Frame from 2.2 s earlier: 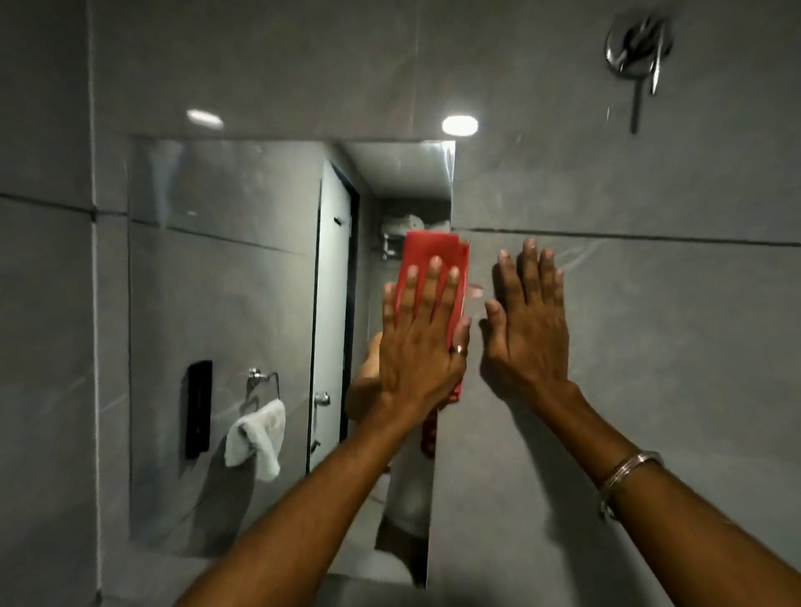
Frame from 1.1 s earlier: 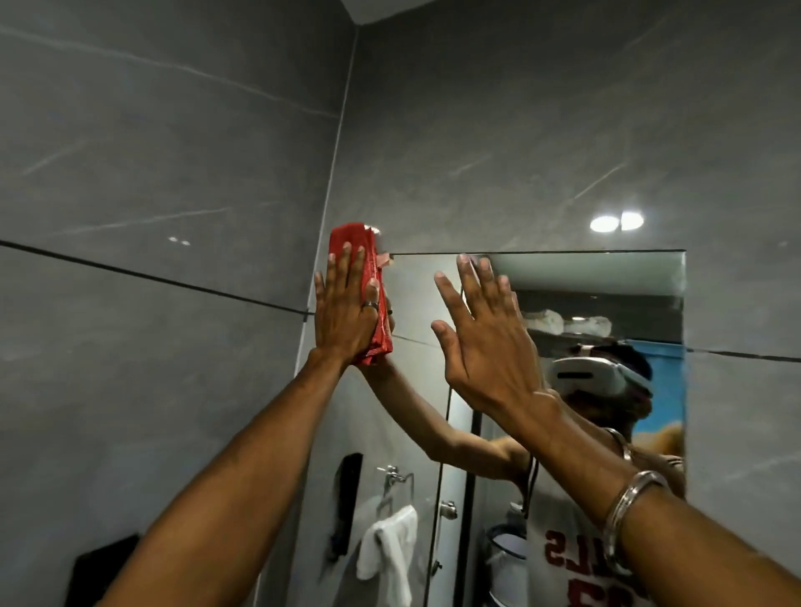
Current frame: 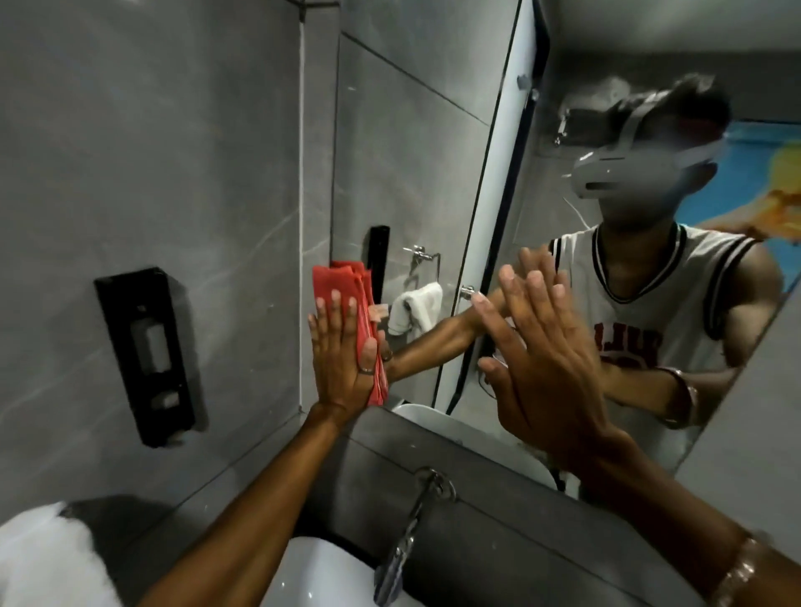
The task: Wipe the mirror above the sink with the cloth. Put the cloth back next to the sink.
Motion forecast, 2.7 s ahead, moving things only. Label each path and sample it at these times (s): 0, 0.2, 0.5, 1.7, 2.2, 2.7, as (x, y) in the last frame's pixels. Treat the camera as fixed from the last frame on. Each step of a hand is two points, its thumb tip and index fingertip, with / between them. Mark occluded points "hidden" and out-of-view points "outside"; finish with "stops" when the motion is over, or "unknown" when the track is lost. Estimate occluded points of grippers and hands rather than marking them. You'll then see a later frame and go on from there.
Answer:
red folded cloth: (350, 325) (401, 334) (564, 392) outside outside outside
left hand: (365, 331)/(343, 290) (421, 343)/(396, 299) (597, 418)/(574, 362) outside unknown
right hand: (485, 347)/(489, 288) (544, 366)/(555, 308) (719, 408)/(730, 341) outside outside outside

